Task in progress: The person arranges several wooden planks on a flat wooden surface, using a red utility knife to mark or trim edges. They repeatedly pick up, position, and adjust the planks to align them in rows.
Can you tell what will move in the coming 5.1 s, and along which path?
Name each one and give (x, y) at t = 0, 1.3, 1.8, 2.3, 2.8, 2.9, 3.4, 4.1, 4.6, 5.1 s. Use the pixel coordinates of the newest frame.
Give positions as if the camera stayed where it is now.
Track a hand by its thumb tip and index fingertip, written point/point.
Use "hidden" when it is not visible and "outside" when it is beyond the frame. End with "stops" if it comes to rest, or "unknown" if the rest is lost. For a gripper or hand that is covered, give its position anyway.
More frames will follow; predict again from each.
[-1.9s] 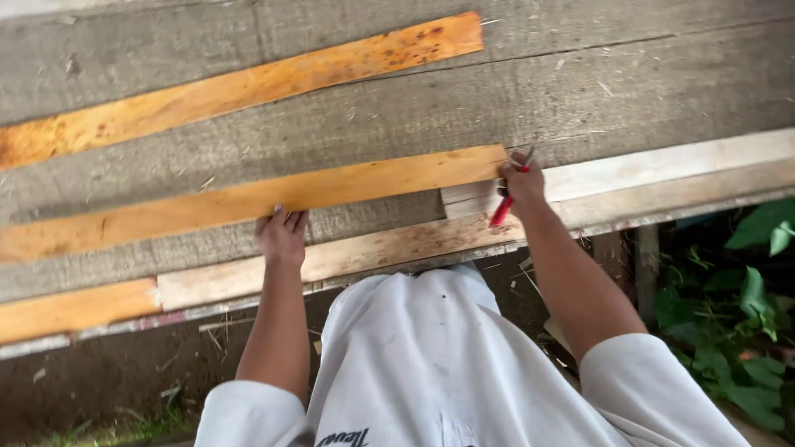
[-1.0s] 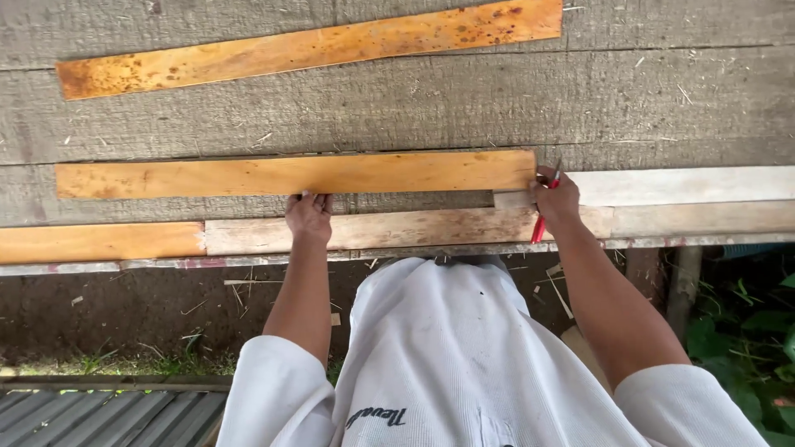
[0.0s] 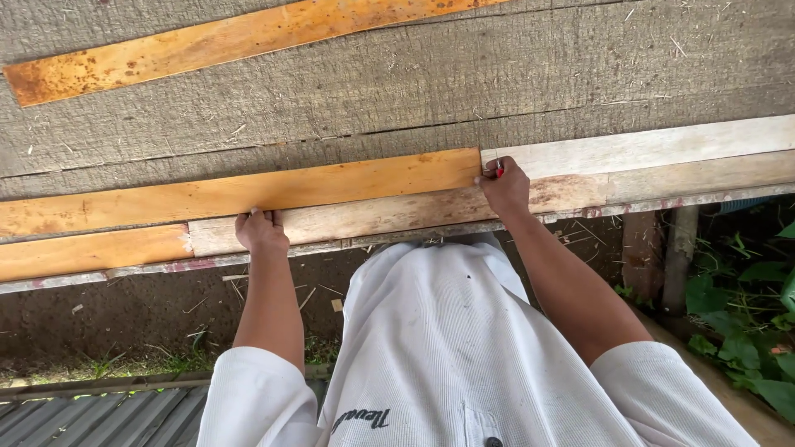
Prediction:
smooth orange wooden plank: (238, 194) (245, 193) (237, 184) (242, 178) (230, 160) (234, 154) (240, 148) stops
pale mottled wooden plank: hidden hidden hidden hidden outside outside outside outside outside (394, 22)
red utility knife: (499, 174) (502, 179) (533, 156) (532, 162) (493, 124) (491, 120) (502, 48) outside outside outside
left hand: (251, 211)/(243, 205) (250, 209)/(247, 211) (242, 202)/(240, 202) (255, 193)/(250, 193) (249, 177)/(243, 178) (251, 171)/(246, 173) (254, 92)/(254, 95) outside outside (310, 81)/(292, 32)
right hand: (478, 182)/(488, 172) (487, 188)/(494, 167) (515, 173)/(531, 134) (514, 180)/(528, 141) (474, 132)/(489, 98) (474, 127)/(488, 96) (481, 55)/(493, 36) outside outside (476, 20)/outside

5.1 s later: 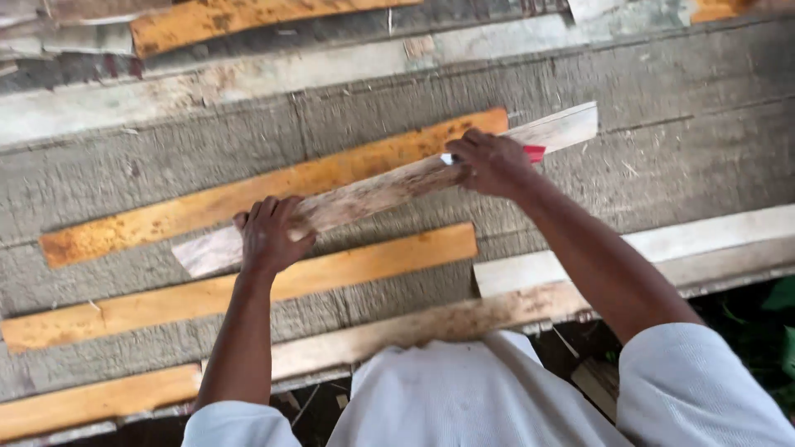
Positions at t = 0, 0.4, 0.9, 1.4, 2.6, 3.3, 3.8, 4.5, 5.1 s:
pale mottled wooden plank: (388, 190) (376, 297) (335, 329) (294, 333) (299, 319) (286, 327) (346, 277) (335, 252) (253, 328)
red utility knife: (497, 155) (515, 267) (471, 310) (437, 319) (480, 262) (497, 276) (445, 304) (459, 296) (467, 296)
left hand: (316, 235)/(299, 200) (310, 337)/(296, 302) (290, 355)/(276, 315) (325, 343)/(321, 309) (327, 326)/(325, 298) (319, 308)/(317, 300) (343, 248)/(331, 251) (251, 210)/(247, 220) (225, 323)/(225, 307)
right hand: (457, 179)/(449, 147) (485, 281)/(473, 247) (441, 323)/(436, 291) (411, 325)/(400, 294) (471, 269)/(475, 258) (480, 265)/(477, 256) (424, 287)/(413, 275) (432, 307)/(430, 296) (444, 294)/(440, 287)

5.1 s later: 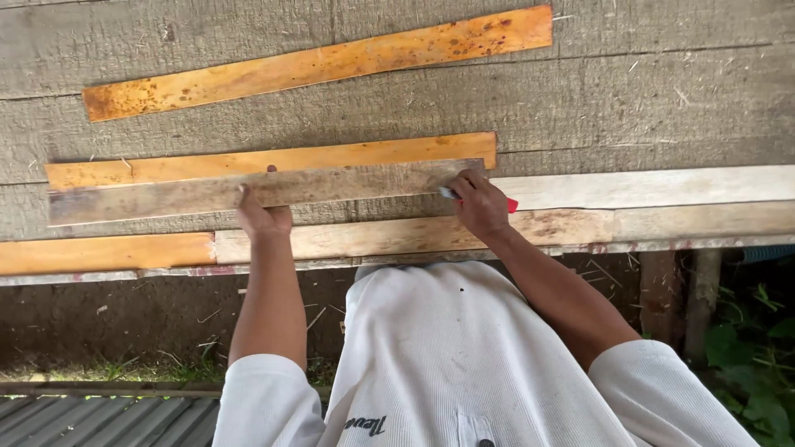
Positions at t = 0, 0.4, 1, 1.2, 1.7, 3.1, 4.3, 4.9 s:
pale mottled wooden plank: (267, 190) (286, 190) (292, 211) (297, 209) (304, 207) (309, 207) (311, 207) (316, 207)
red utility knife: (479, 200) (462, 207) (460, 234) (461, 236) (460, 239) (501, 201) (510, 202) (504, 203)
left hand: (243, 189)/(245, 177) (252, 189)/(262, 180) (270, 210)/(279, 206) (276, 207)/(285, 203) (271, 211)/(286, 214) (321, 224)/(317, 190) stops
right hand: (456, 197)/(453, 187) (446, 199)/(448, 191) (444, 223)/(452, 212) (447, 220)/(456, 212) (449, 222)/(451, 207) (491, 206)/(491, 181) (495, 208)/(498, 180) (493, 207)/(491, 182)

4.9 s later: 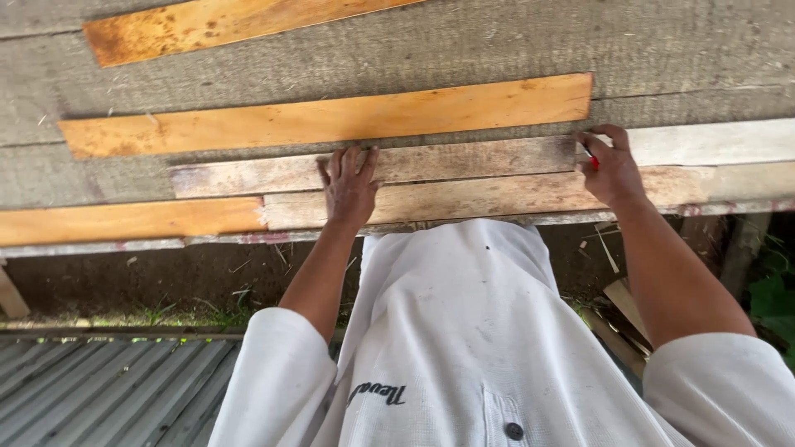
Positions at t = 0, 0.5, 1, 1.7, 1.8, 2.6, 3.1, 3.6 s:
pale mottled wooden plank: (373, 165) (377, 169) (361, 169) (371, 169) (372, 168) (356, 170) (368, 169) (405, 172)
red utility knife: (593, 160) (594, 160) (595, 159) (592, 157) (593, 160) (578, 161) (588, 154) (794, 140)
left hand: (379, 183)/(375, 148) (383, 185)/(377, 151) (379, 186)/(376, 151) (382, 184)/(378, 152) (383, 184)/(378, 151) (381, 192)/(374, 153) (398, 178)/(388, 153) (605, 178)/(620, 132)
right hand: (578, 164)/(579, 134) (587, 164)/(580, 141) (578, 166)/(587, 132) (579, 166)/(588, 137) (580, 165)/(587, 137) (566, 167)/(575, 137) (577, 160)/(586, 133) outside

